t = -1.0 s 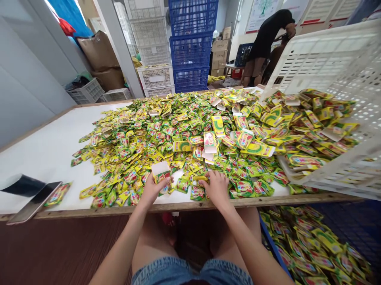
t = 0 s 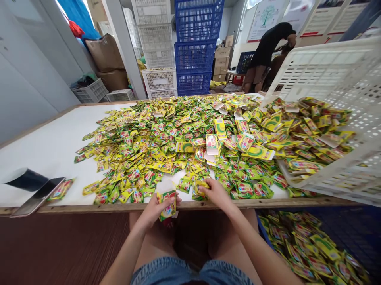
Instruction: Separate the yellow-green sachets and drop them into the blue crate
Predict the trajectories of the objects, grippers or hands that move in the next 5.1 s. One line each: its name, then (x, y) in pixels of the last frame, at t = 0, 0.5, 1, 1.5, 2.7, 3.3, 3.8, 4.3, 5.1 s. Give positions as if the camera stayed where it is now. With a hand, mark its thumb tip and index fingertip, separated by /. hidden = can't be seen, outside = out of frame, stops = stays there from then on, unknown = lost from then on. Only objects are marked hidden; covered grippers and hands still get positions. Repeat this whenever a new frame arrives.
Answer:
small yellow-green carton: (168, 204) (178, 199) (180, 197) (187, 194) (188, 190) (186, 192) (187, 187) stops
bunch of yellow-green sachets: (201, 187) (196, 191) (196, 188) (190, 183) (189, 180) (186, 182) hidden hidden hidden
left hand: (173, 197)/(176, 193) (185, 198)/(186, 189) (188, 195)/(188, 186) (198, 194)/(196, 192) (199, 194)/(196, 190) (196, 192)/(194, 185) (193, 188)/(184, 173) (184, 180)/(182, 173) (185, 178)/(185, 178)
right hand: (202, 186)/(203, 187) (197, 189)/(199, 189) (198, 185)/(196, 184) (198, 181)/(194, 179) (193, 182)/(193, 182) (191, 180)/(189, 178) (196, 186)/(196, 179) (190, 179)/(188, 179) (190, 177)/(188, 178)

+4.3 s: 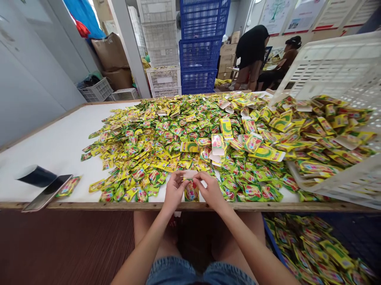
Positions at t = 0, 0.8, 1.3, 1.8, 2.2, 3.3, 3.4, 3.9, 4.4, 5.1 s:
small yellow-green carton: (217, 159) (217, 159) (217, 159) (217, 159) (217, 158) (158, 188) (158, 187) (171, 186) (173, 186) (182, 193)
left hand: (189, 181)/(187, 174) (190, 179)/(190, 178) (189, 185)/(191, 182) (185, 181)/(186, 180) (182, 182)/(183, 181) (165, 187)/(166, 184) (165, 186)/(166, 183) (177, 187)/(178, 185) (180, 187)/(181, 182) (193, 198)/(191, 195)
right hand: (196, 180)/(194, 180) (195, 178)/(194, 179) (196, 186)/(194, 183) (312, 200)/(307, 194) (224, 160)/(222, 155) (191, 190)/(195, 183) (192, 189)/(195, 183) (194, 184)/(195, 186) (191, 181)/(190, 182) (198, 176)/(192, 172)

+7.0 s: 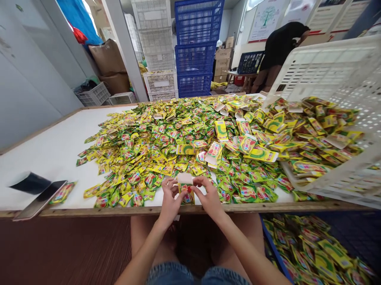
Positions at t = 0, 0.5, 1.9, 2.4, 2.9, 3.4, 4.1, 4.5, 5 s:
small yellow-green carton: (214, 153) (214, 153) (214, 153) (202, 154) (176, 187) (167, 180) (168, 182) (185, 192) (186, 193)
bunch of yellow-green sachets: hidden hidden hidden hidden hidden (181, 180) (211, 194) (203, 185) (204, 186)
left hand: (186, 192)/(177, 179) (184, 185)/(183, 179) (183, 186)/(183, 182) (171, 182)/(172, 177) (181, 195)/(172, 177) (175, 184)/(175, 182) (176, 186)/(177, 182) (191, 194)/(193, 189) (194, 195)/(195, 190)
right hand: (193, 187)/(193, 182) (192, 184)/(189, 179) (272, 179)/(271, 175) (214, 161)/(208, 161) (179, 187)/(176, 189) (181, 183)/(183, 178) (212, 192)/(216, 194) (204, 186)/(207, 188) (208, 185)/(206, 181)

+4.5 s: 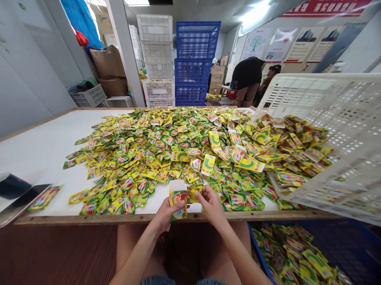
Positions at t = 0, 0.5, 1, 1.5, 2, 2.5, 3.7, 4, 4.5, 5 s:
small yellow-green carton: (178, 199) (179, 200) (183, 200) (184, 205) (186, 196) (185, 200) stops
bunch of yellow-green sachets: (196, 192) (197, 193) (199, 193) (187, 195) hidden hidden hidden hidden hidden hidden
left hand: (184, 201)/(186, 197) (187, 202)/(188, 197) (189, 205)/(189, 203) (194, 209)/(192, 212) (194, 201)/(195, 200) (185, 198)/(182, 191) (183, 194)/(184, 191) (182, 193)/(183, 191) stops
right hand: (197, 193)/(200, 195) (200, 192)/(199, 189) (197, 192)/(197, 191) (191, 195)/(184, 192) (187, 195)/(187, 197) (191, 194)/(189, 191) (189, 194)/(187, 191) (189, 192)/(187, 191) (188, 188)/(186, 189) (188, 187)/(187, 189)

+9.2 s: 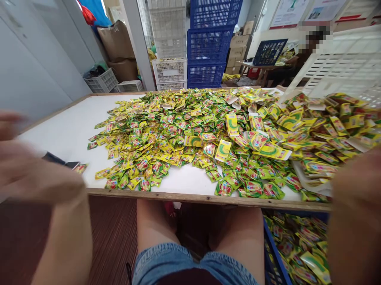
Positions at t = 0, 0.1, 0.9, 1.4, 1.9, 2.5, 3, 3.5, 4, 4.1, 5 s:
small yellow-green carton: (193, 141) (193, 141) (195, 141) (179, 183) (153, 185) (171, 186) (178, 183) (195, 183) (191, 186) (190, 185) (186, 178)
bunch of yellow-green sachets: hidden hidden hidden hidden (166, 166) (197, 172) (214, 164) (227, 176) (214, 175) (214, 175) (214, 188)

